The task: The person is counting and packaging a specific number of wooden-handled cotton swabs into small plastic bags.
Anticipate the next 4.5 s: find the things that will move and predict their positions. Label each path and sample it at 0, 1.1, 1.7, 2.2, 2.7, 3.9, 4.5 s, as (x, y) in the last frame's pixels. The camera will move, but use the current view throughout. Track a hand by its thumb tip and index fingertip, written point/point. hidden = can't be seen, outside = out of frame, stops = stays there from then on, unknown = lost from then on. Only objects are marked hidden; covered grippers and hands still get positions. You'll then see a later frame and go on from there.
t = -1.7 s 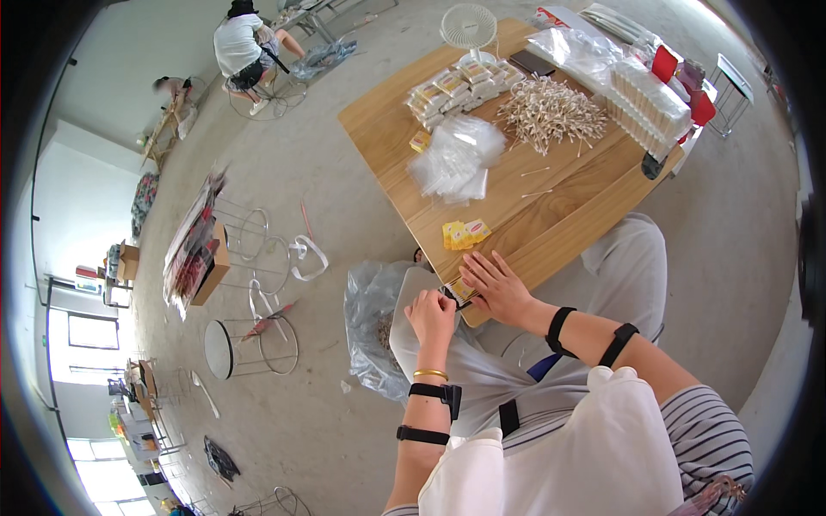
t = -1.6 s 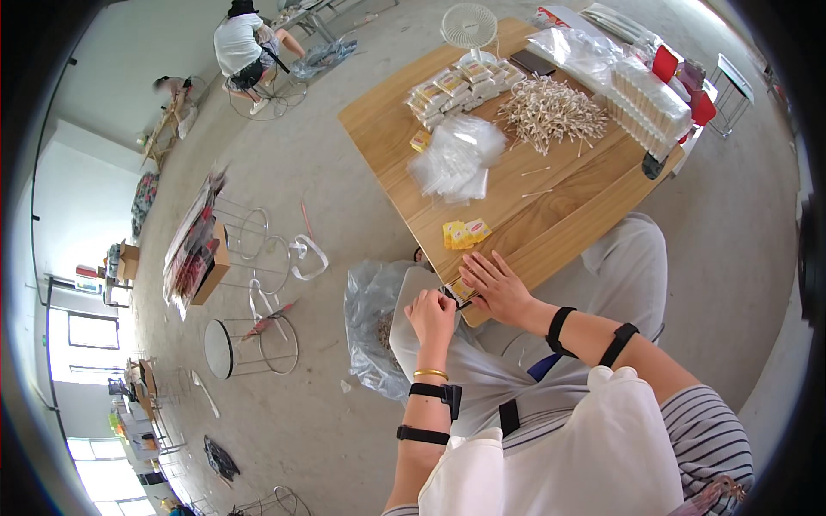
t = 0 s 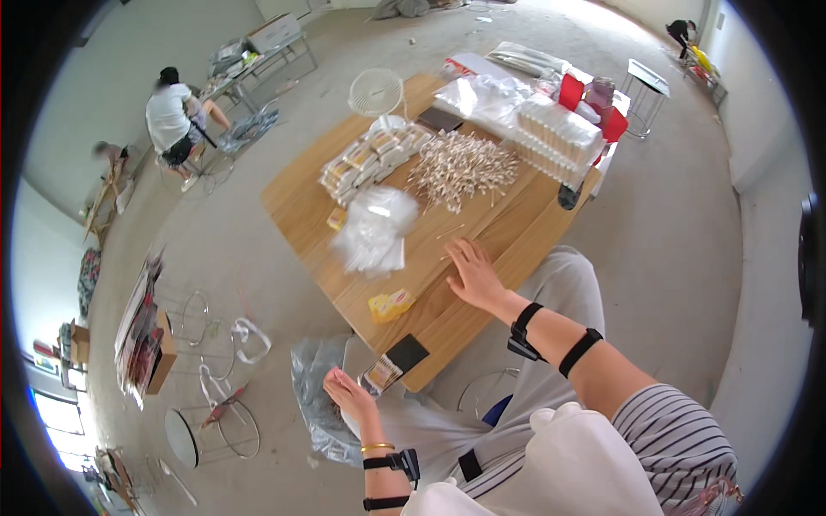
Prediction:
small bunch of wooden cotton swabs: hidden hidden (458, 263) (454, 263) (450, 271) (456, 296) (454, 302)
left hand: (338, 372)/(338, 372) (472, 313)/(446, 285) (469, 319)/(451, 292) (467, 321)/(450, 293) (463, 317)/(441, 285) (471, 310)/(446, 281) (474, 325)/(450, 296)
right hand: (447, 280)/(444, 247) (449, 243)/(455, 217) (441, 236)/(436, 217) (454, 254)/(456, 232) (456, 269)/(450, 259) (474, 259)/(470, 256) (472, 258)/(468, 256)

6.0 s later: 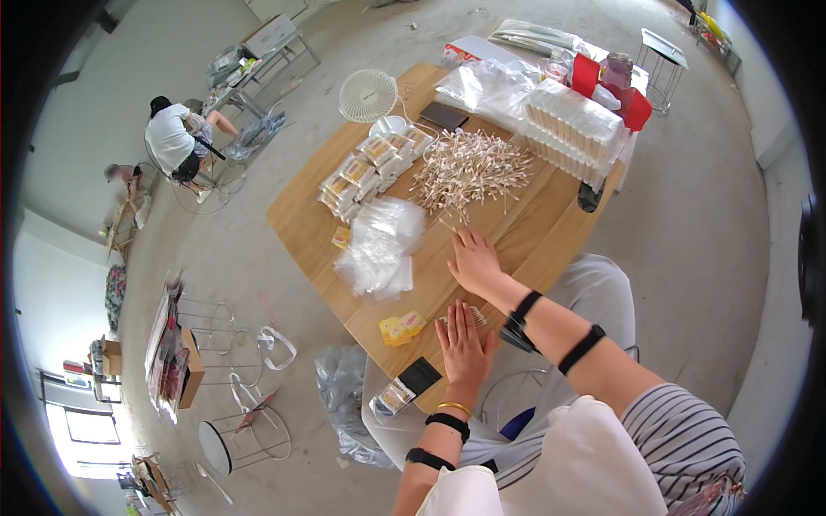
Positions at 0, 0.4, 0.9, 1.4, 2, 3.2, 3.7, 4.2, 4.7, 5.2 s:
right hand: (451, 262)/(456, 235) (482, 294)/(479, 280) (461, 300)/(457, 299) (457, 303)/(446, 296) (481, 315)/(476, 287) (474, 335)/(465, 300) (448, 234)/(448, 217) (475, 308)/(465, 297) (467, 307)/(461, 305) (472, 335)/(467, 290)

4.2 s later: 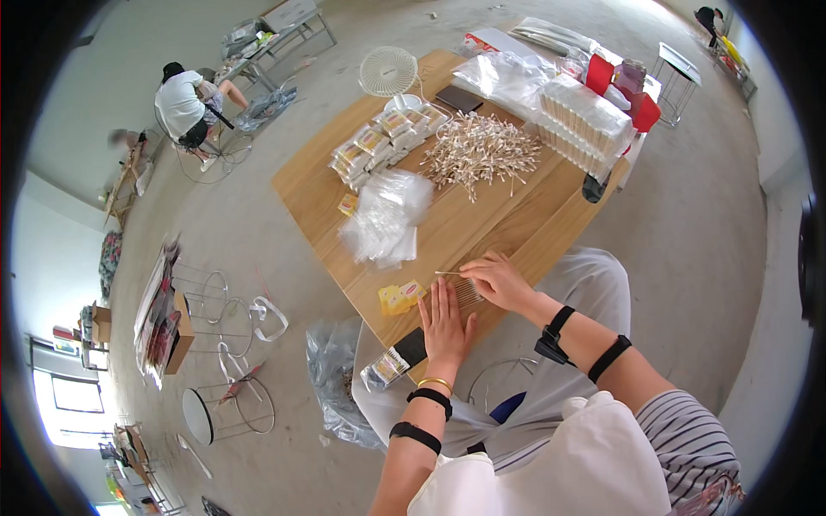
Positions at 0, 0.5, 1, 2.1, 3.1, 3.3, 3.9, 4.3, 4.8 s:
small bunch of wooden cotton swabs: (466, 293) (463, 295) (459, 297) (417, 343) (399, 356) (400, 356) hidden hidden hidden
left hand: (473, 314)/(447, 284) (473, 314)/(448, 284) (466, 309)/(428, 286) (372, 338)/(377, 356) (363, 346)/(373, 361) (365, 344)/(374, 359) (459, 331)/(449, 313) (460, 338)/(450, 318) (457, 337)/(448, 316)
right hand: (473, 286)/(464, 275) (465, 286)/(460, 283) (468, 314)/(467, 268) (431, 351)/(415, 320) (406, 382)/(399, 336) (413, 372)/(405, 329) (475, 237)/(471, 220) (436, 186)/(427, 172) (483, 235)/(474, 223)

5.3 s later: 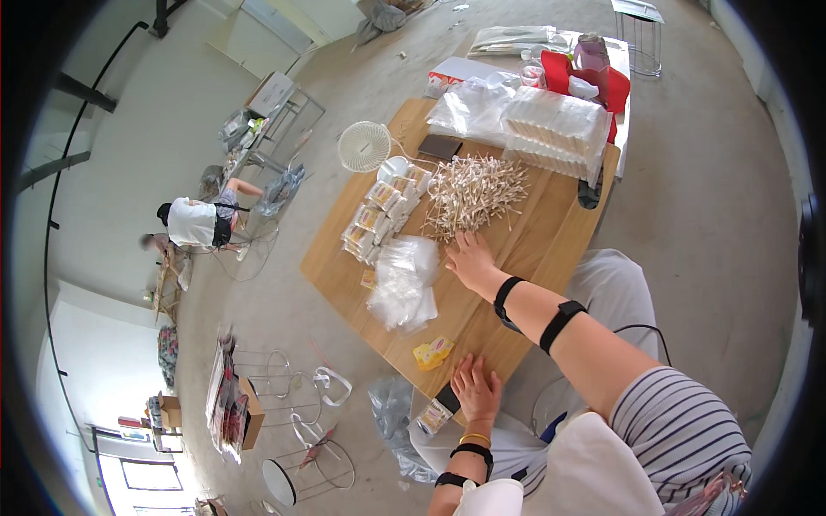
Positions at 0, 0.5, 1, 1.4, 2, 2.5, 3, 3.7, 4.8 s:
small bunch of wooden cotton swabs: (461, 239) (480, 273) (478, 283) (472, 292) (498, 322) (496, 321) (491, 322) (488, 332) (482, 327)
right hand: (448, 265)/(448, 247) (499, 286)/(494, 274) (473, 306)/(482, 261) (485, 296)/(480, 285) (507, 323)/(494, 310) (525, 293)/(519, 290) (491, 307)/(485, 307) (496, 289)/(487, 289) (496, 296)/(495, 292)

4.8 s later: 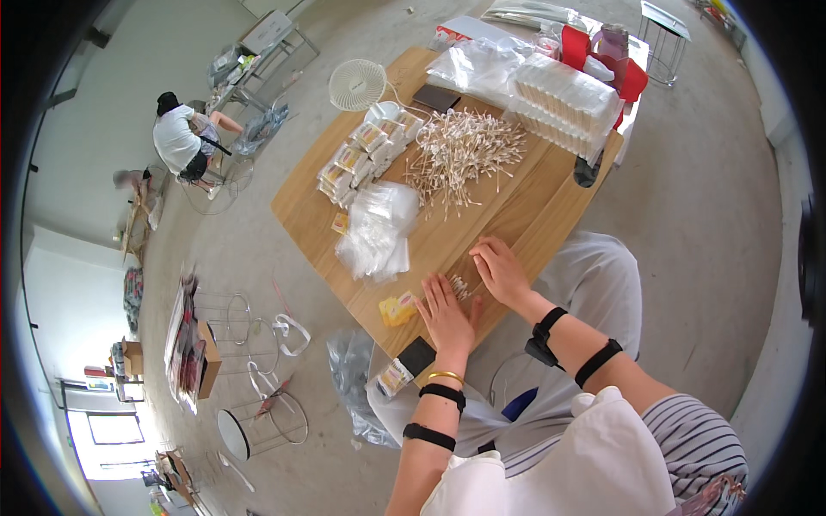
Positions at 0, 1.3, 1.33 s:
left hand: (479, 301)/(441, 276) (492, 323)/(459, 294) (493, 326)/(461, 296)

